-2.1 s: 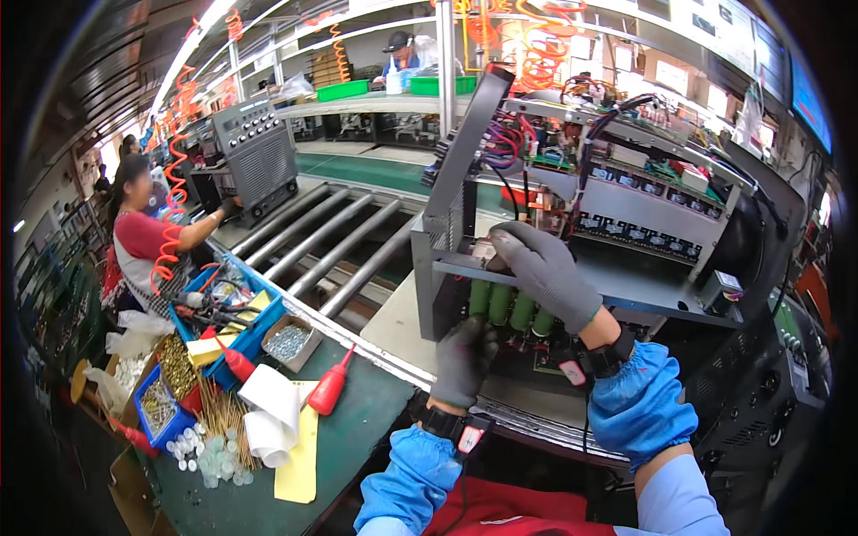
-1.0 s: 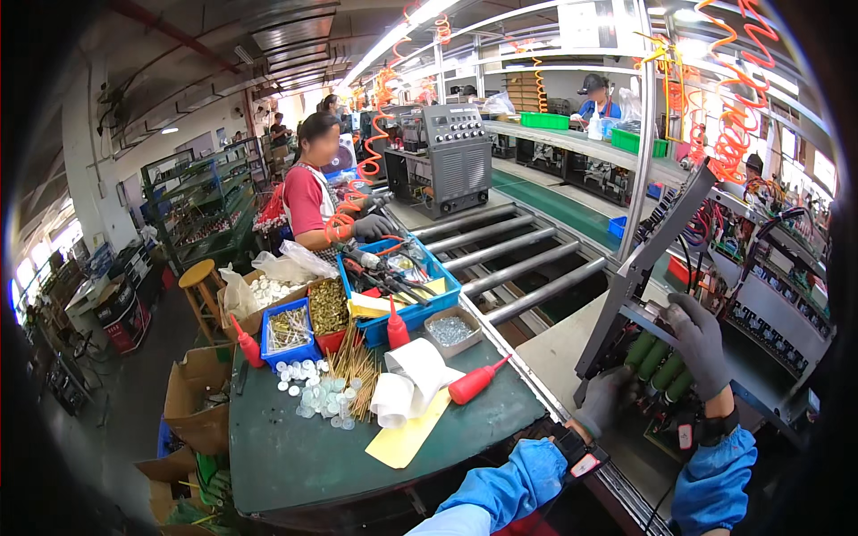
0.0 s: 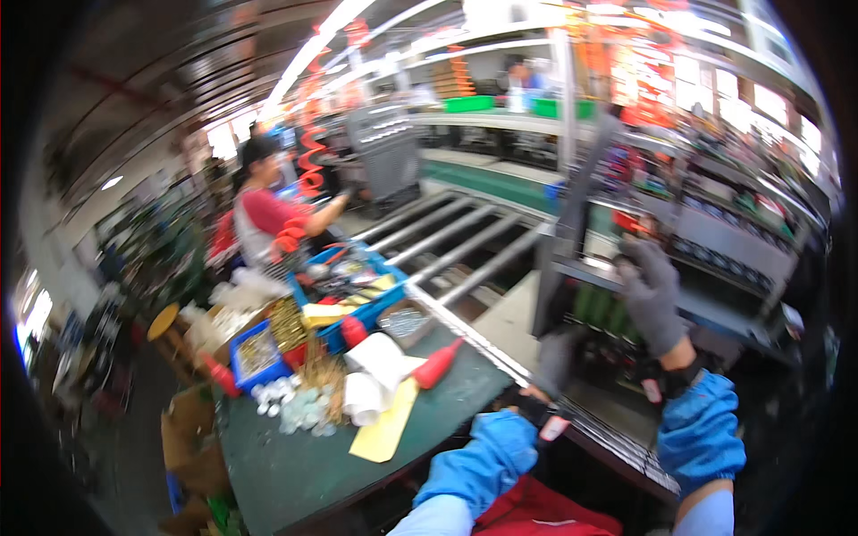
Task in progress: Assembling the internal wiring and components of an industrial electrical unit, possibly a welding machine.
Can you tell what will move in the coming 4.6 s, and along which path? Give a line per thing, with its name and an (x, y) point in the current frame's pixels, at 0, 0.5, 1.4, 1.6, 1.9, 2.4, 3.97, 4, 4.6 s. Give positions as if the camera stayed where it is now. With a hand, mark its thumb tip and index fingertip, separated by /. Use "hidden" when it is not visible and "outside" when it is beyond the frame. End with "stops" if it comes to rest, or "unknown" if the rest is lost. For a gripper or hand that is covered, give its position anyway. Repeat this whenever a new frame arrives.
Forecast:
open gray welding machine chassis: (677, 268) (716, 280) (683, 281) (676, 288) (674, 301) (666, 303) (704, 336) (705, 336) (744, 268)
left hand: (580, 336)/(583, 334) (552, 219)/(518, 196) (533, 212)/(523, 213) (530, 228)/(516, 220) (520, 309)/(513, 300) (535, 338)/(537, 329) (496, 362)/(500, 342) (494, 361)/(498, 341) (494, 330)/(491, 292)
right hand: (624, 270)/(619, 256) (731, 406)/(753, 394) (690, 434)/(701, 427) (694, 444)/(703, 435) (704, 441)/(712, 435) (712, 416)/(719, 420) (703, 535)/(699, 535) (704, 534)/outside (791, 317)/(799, 282)

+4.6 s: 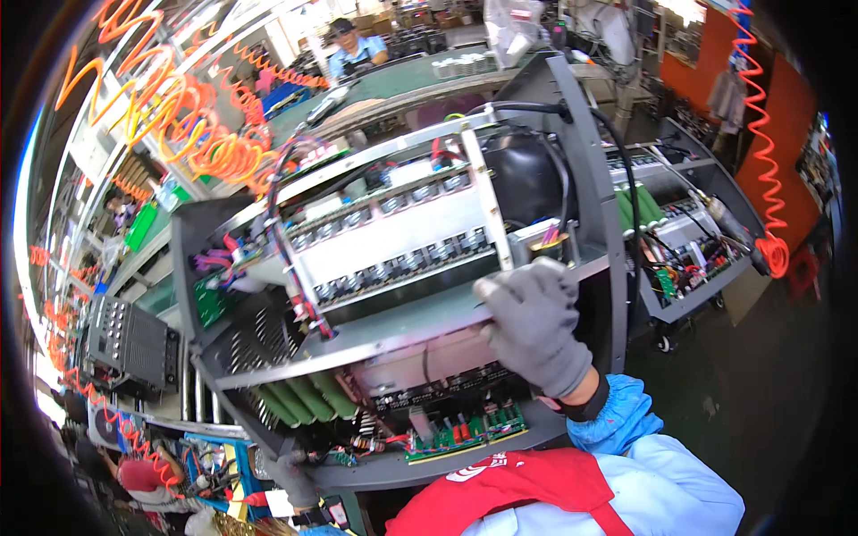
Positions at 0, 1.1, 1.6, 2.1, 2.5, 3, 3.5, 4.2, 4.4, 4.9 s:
open gray welding machine chassis: (409, 301) (410, 286) (417, 285) (470, 266) (439, 298) (409, 325) stops
left hand: (299, 455)/(274, 426) (289, 366)/(291, 363) (285, 364)/(288, 365) (358, 412)/(359, 373) (359, 442)/(366, 420) (376, 402)/(361, 379) (376, 355)/(367, 338) (383, 364)/(381, 348) (398, 327)/(397, 328) (411, 294)/(399, 289)
right hand: (502, 312)/(492, 279) (450, 214)/(465, 211) (453, 224)/(466, 215) (534, 345)/(535, 336) (568, 392)/(565, 380) (449, 375)/(453, 361) (377, 322)/(373, 323) (374, 281)/(367, 273) (383, 259)/(382, 257) (367, 254)/(375, 262)

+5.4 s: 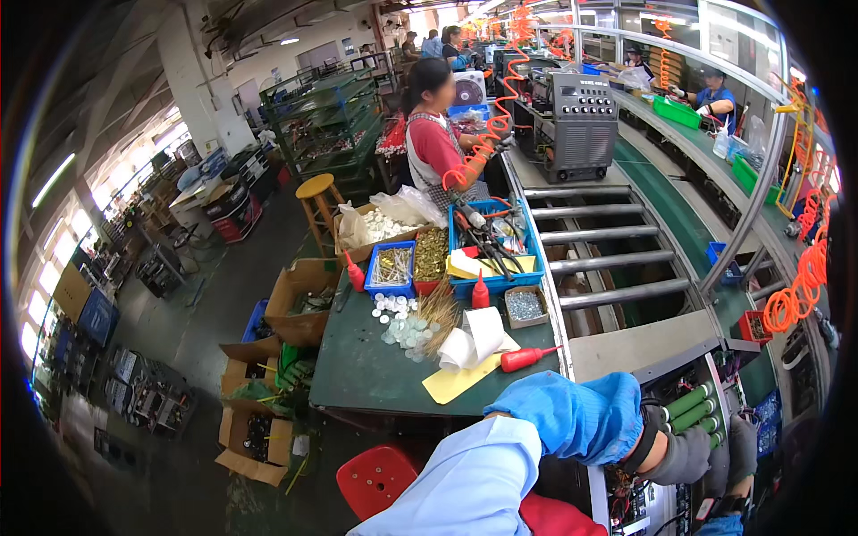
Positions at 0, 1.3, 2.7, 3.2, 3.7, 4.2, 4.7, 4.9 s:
left hand: (695, 473)/(702, 451) (658, 456)/(663, 448) (663, 451)/(679, 447) (665, 446)/(672, 444) (663, 448)/(673, 444) (665, 458)/(672, 452) (676, 455)/(681, 447) (676, 454)/(684, 446)
right hand: (738, 416)/(730, 424) (722, 398)/(711, 411) (716, 394)/(699, 409) (702, 452)/(685, 450) (707, 438)/(701, 421) (740, 440)/(738, 437) (722, 409)/(716, 417) (727, 406)/(718, 415)

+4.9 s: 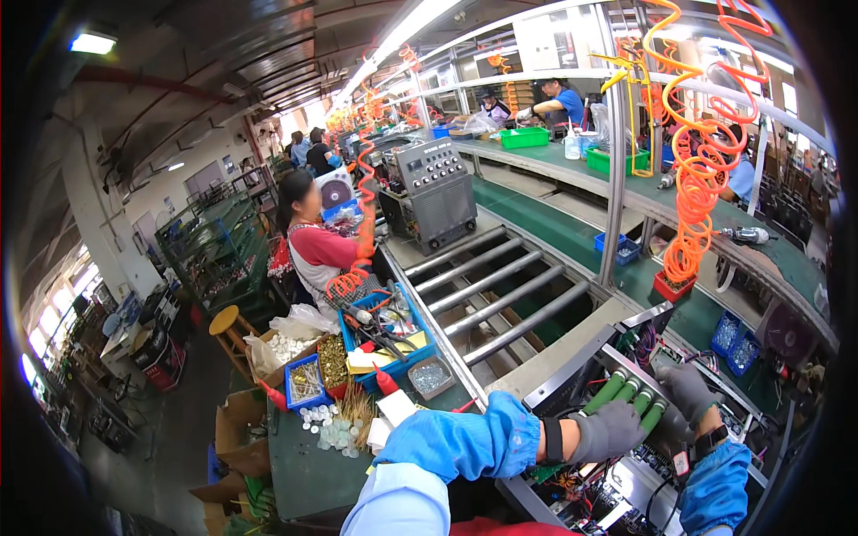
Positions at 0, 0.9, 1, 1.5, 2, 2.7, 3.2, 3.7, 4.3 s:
left hand: (625, 439)/(631, 428) (640, 443)/(645, 430) (648, 439)/(644, 434) outside/(712, 529) unknown
right hand: (660, 373)/(656, 383) (672, 368)/(668, 377) (675, 372)/(673, 375) (723, 402)/(716, 395) (676, 500)/(671, 509) (439, 528)/(454, 517) (455, 492)/(455, 495) (446, 509)/(449, 511) (490, 532)/(494, 519)

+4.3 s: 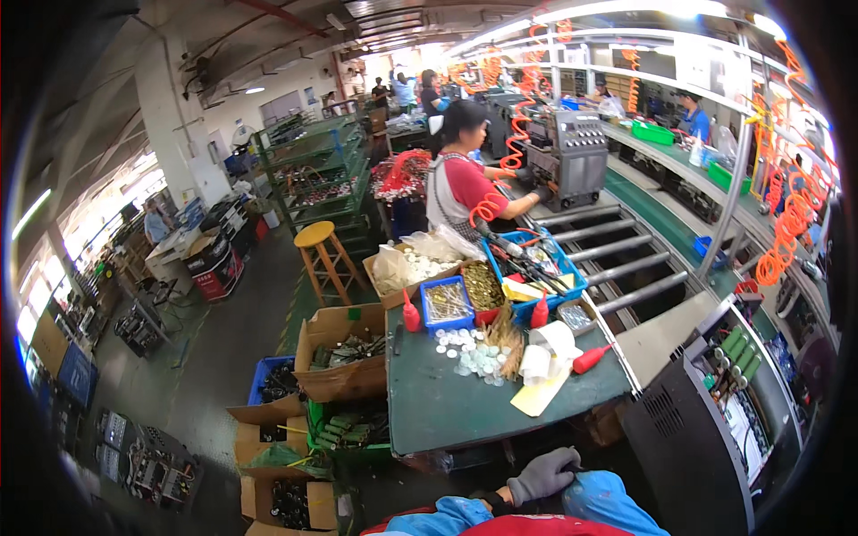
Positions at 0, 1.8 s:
left hand: (570, 474)/(576, 462) (502, 423)/(513, 405)
right hand: (583, 486)/(585, 475) (497, 392)/(499, 373)

